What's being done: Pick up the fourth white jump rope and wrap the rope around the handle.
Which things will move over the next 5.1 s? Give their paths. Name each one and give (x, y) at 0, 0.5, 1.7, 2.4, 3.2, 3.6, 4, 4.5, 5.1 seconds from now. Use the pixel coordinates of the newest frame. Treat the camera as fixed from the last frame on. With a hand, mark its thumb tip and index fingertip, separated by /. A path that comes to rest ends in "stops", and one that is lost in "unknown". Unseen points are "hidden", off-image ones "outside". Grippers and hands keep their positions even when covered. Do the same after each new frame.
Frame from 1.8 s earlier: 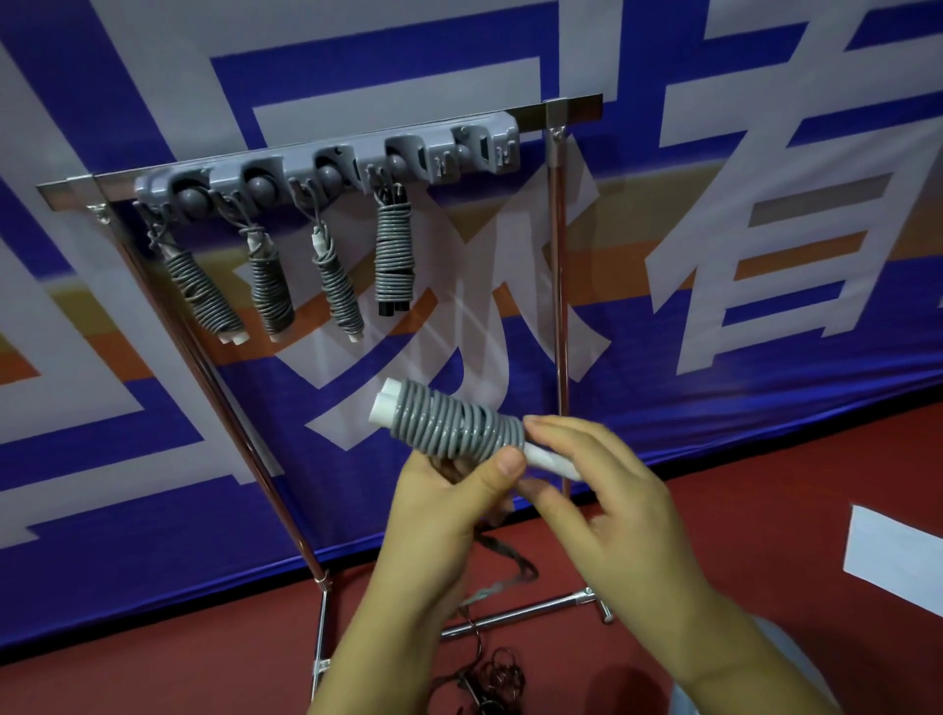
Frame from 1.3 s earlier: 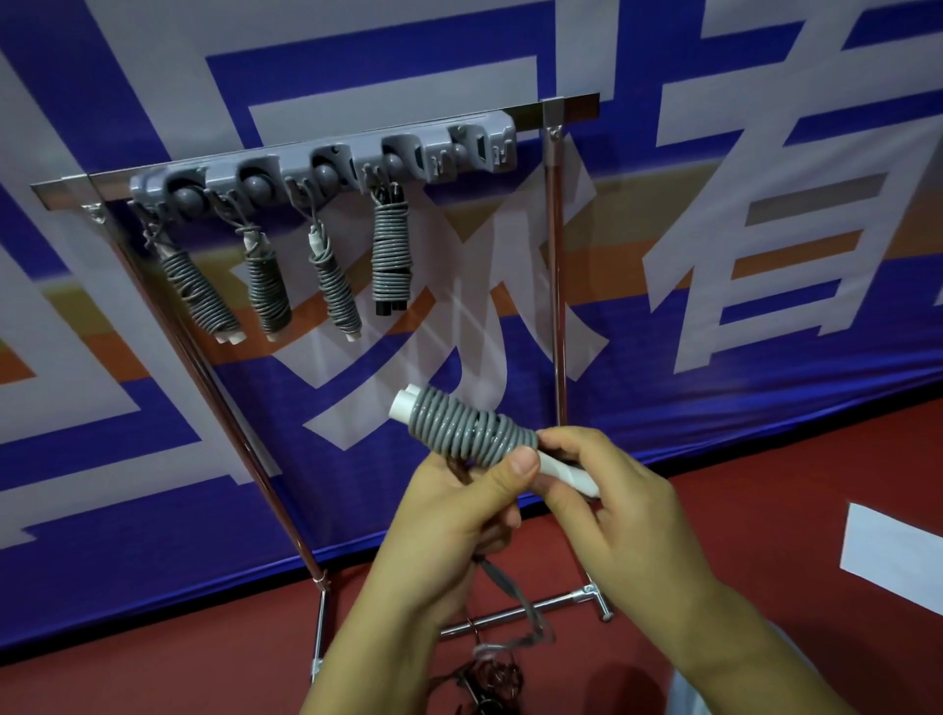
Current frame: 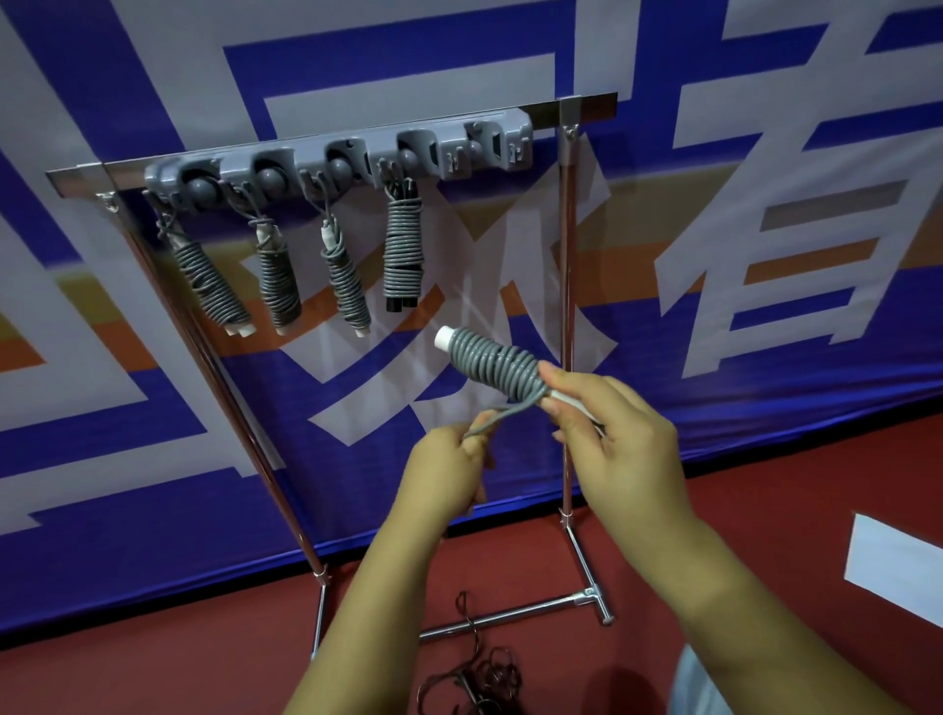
gray jump rope with white handles: (504, 369) (564, 324) (582, 321) (553, 318) (552, 361) (570, 329) (572, 295) (552, 324) (511, 365)
left hand: (487, 415)/(493, 460) (470, 469)/(500, 449) (440, 440)/(467, 436) (462, 438)/(441, 476) unknown
right hand: (547, 397)/(542, 353) (598, 348)/(594, 315) (613, 342)/(614, 321) (592, 339)/(586, 310) (579, 372)/(575, 362) (593, 346)/(589, 334) (599, 312)/(603, 297) (590, 344)/(580, 316) (570, 376)/(549, 349)

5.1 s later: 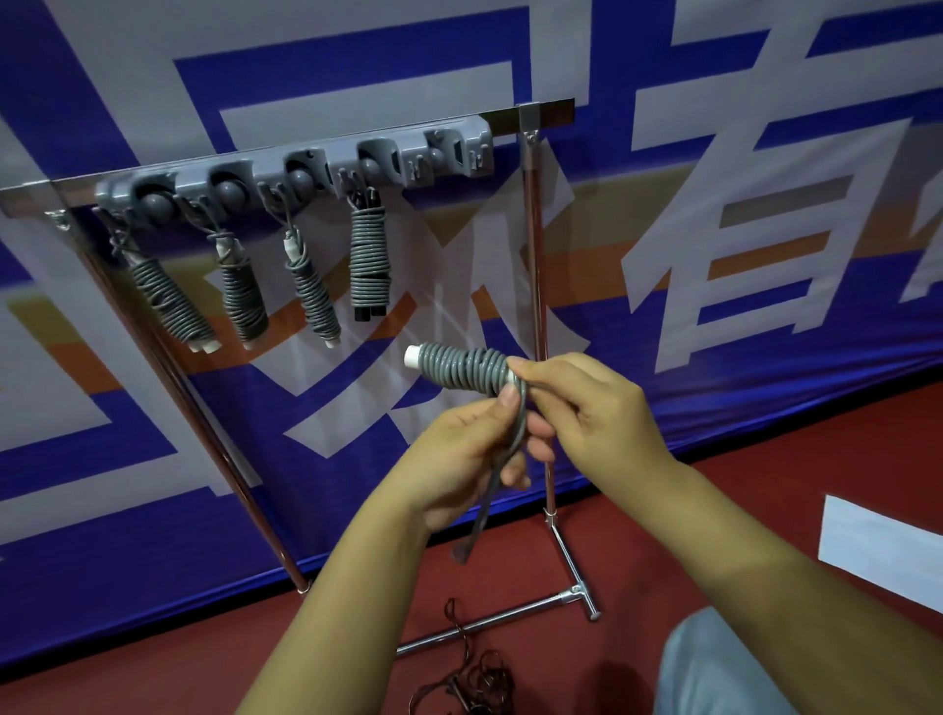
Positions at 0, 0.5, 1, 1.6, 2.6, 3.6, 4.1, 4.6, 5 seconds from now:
gray jump rope with white handles: (474, 370) (498, 376) (488, 380) (470, 405) (460, 387) (502, 356) (490, 376) (497, 382) (486, 386)
left hand: (518, 388)/(553, 433) (514, 411)/(534, 427) (527, 447)/(526, 450) (514, 470)/(506, 432) (509, 432)/(477, 384) (521, 422)/(544, 442) (486, 427)/(490, 424) (498, 428)/(505, 407) (501, 438)/(522, 477)
right hand: (533, 378)/(512, 352) (539, 398)/(542, 357) (529, 405)/(533, 393) (521, 419)/(515, 416) (514, 412)/(484, 426) (540, 402)/(546, 392) (524, 403)/(521, 404) (530, 391)/(518, 419) (515, 416)/(517, 412)

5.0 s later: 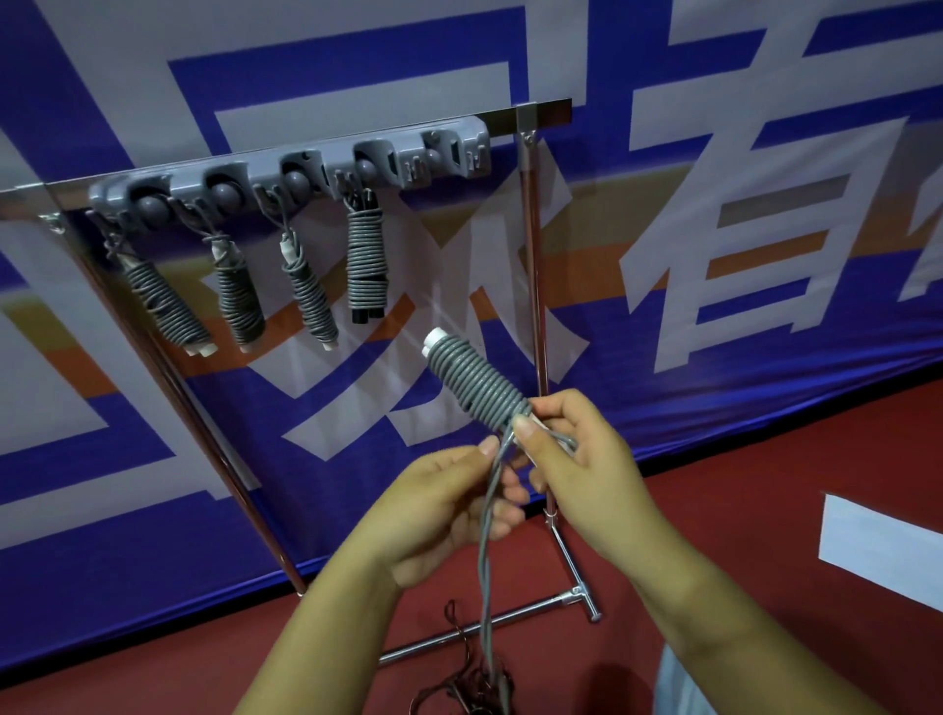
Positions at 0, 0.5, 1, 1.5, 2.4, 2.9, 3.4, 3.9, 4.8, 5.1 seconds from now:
gray jump rope with white handles: (485, 389) (484, 405) (480, 402) (464, 389) (479, 407) (478, 415) (484, 396) (476, 417) (468, 417) (458, 400)
left hand: (500, 441)/(521, 481) (494, 465)/(500, 477) (503, 469)/(500, 426) (496, 438)/(480, 425) (490, 452)/(501, 456) (473, 439)/(469, 455) (482, 449)/(483, 436) (509, 461)/(529, 476) (527, 475)/(498, 446) (524, 449)/(487, 424)
right hand: (514, 419)/(516, 415) (520, 431)/(516, 426) (531, 431)/(511, 436) (506, 442)/(511, 403) (524, 434)/(517, 405) (520, 439)/(496, 407) (519, 414)/(507, 384) (517, 433)/(500, 399) (530, 424)/(519, 432) (522, 411)/(508, 440)

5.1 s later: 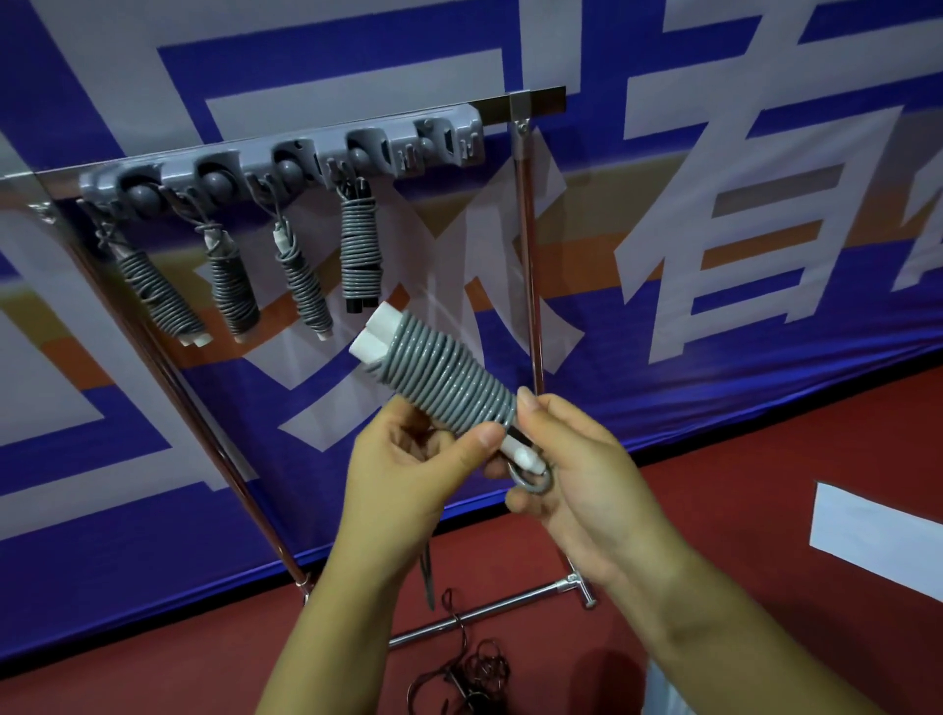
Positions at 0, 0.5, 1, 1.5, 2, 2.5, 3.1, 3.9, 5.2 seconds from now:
gray jump rope with white handles: (449, 385) (432, 371) (463, 360) (463, 369) (466, 363) (448, 392) (448, 383) (437, 406) (445, 387)
left hand: (515, 432)/(478, 408) (490, 401)/(473, 396) (504, 424)/(527, 465) (528, 463)/(538, 445) (494, 417)/(474, 446) (514, 436)/(527, 464) (493, 435)/(498, 455) (510, 472)/(452, 469) (479, 466)/(485, 414)
right hand: (513, 395)/(499, 424) (498, 419)/(494, 371) (535, 400)/(526, 352) (535, 409)/(524, 367) (536, 398)/(526, 361) (526, 423)/(508, 378) (515, 413)/(506, 368) (504, 434)/(477, 435) (515, 429)/(505, 402)

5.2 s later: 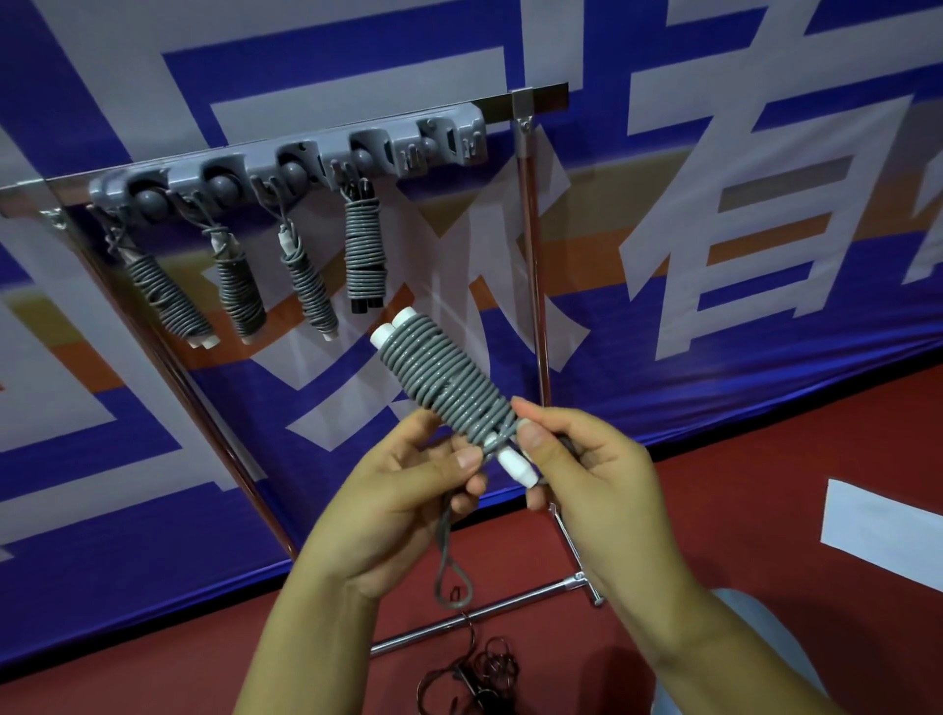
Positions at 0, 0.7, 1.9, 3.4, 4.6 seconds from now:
gray jump rope with white handles: (449, 386) (465, 391) (479, 373) (441, 337) (529, 391)
left hand: (484, 464)/(490, 413) (487, 445)/(499, 438) (441, 399)/(436, 403) (481, 429)/(487, 399) (528, 463)/(535, 428)
right hand: (520, 427)/(509, 400) (514, 444)/(513, 427) (527, 411)/(525, 389) (529, 399)/(504, 384) (498, 440)/(513, 384)

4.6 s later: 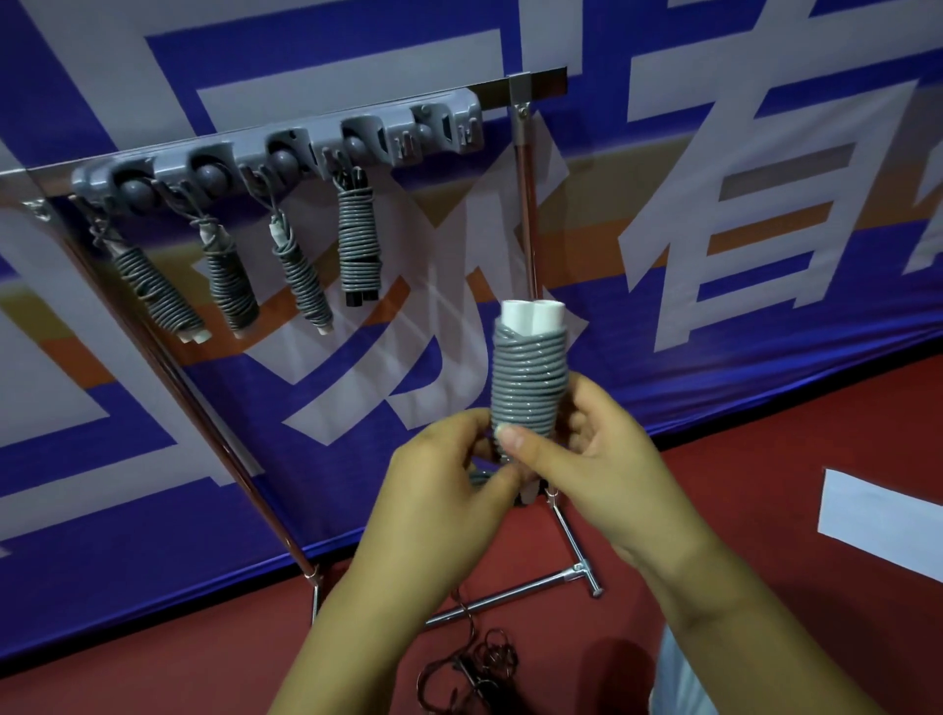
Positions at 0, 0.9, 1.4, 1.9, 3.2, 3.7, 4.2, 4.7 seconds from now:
gray jump rope with white handles: (528, 386) (553, 409) (543, 412) (550, 392) (543, 535) (543, 513) (545, 518) (524, 539)
left hand: (526, 460)/(534, 424) (535, 477)/(510, 494) (549, 490)/(550, 504) (491, 447)/(493, 455) (472, 466)/(483, 447) (471, 428)/(463, 407) (436, 424)/(461, 411) (431, 406)/(436, 406)
right hand: (496, 436)/(511, 378) (552, 408)/(536, 428) (539, 408)/(528, 437) (554, 374)/(521, 388) (505, 486)/(459, 475) (520, 455)/(476, 398) (519, 444)/(465, 430) (495, 485)/(454, 452)

